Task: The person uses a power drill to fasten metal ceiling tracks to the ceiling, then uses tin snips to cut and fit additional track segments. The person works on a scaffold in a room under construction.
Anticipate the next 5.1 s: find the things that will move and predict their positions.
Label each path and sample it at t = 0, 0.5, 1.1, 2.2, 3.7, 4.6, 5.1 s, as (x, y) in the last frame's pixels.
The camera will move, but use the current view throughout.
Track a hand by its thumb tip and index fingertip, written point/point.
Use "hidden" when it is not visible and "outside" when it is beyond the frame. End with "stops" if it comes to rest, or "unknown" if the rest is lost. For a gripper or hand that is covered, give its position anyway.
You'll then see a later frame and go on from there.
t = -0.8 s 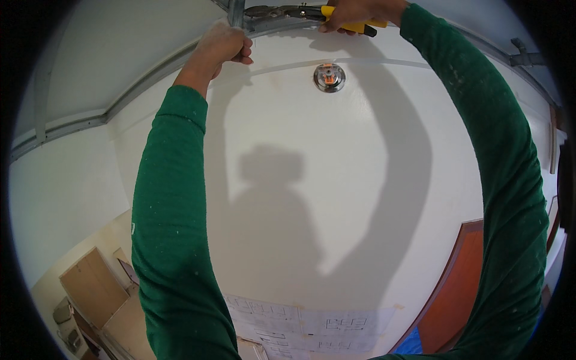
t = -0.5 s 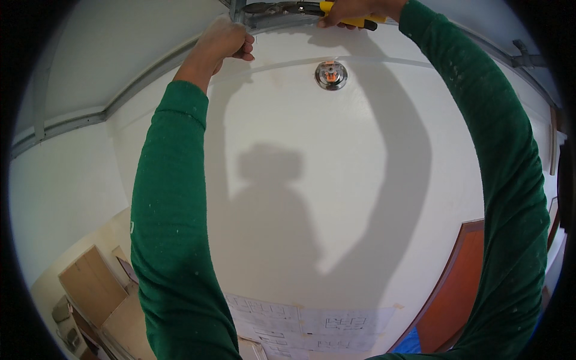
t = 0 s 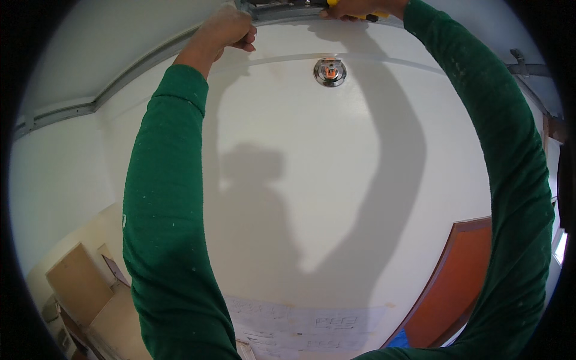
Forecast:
yellow-handled tin snips: (322, 3) (330, 4) (316, 3) (333, 3) (338, 7) outside outside
grey metal track segment: (241, 4) (246, 9) (233, 16) (233, 16) (233, 16) (241, 7) (240, 9)
left hand: (241, 17)/(247, 31) (246, 25)/(247, 36) (332, 9)/(330, 27) outside (243, 31)/(218, 32) (248, 8)/(231, 0) (249, 7)/(229, 1)
right hand: (326, 17)/(341, 16) (320, 15)/(339, 10) (325, 14)/(337, 12) (335, 17)/(350, 16) (350, 25)/(373, 31) (329, 10)/(354, 12) (331, 9)/(353, 13)

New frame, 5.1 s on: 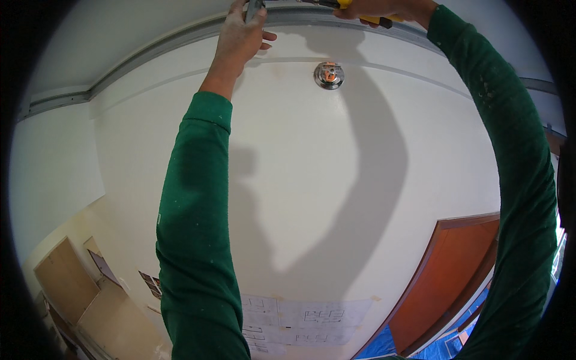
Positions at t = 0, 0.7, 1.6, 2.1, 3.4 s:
yellow-handled tin snips: (337, 4) (340, 4) (372, 8) (339, 4) (363, 22)
left hand: (264, 9)/outside (264, 14)/(246, 2) (263, 19)/outside (271, 33)/(251, 31) outside/(316, 5)

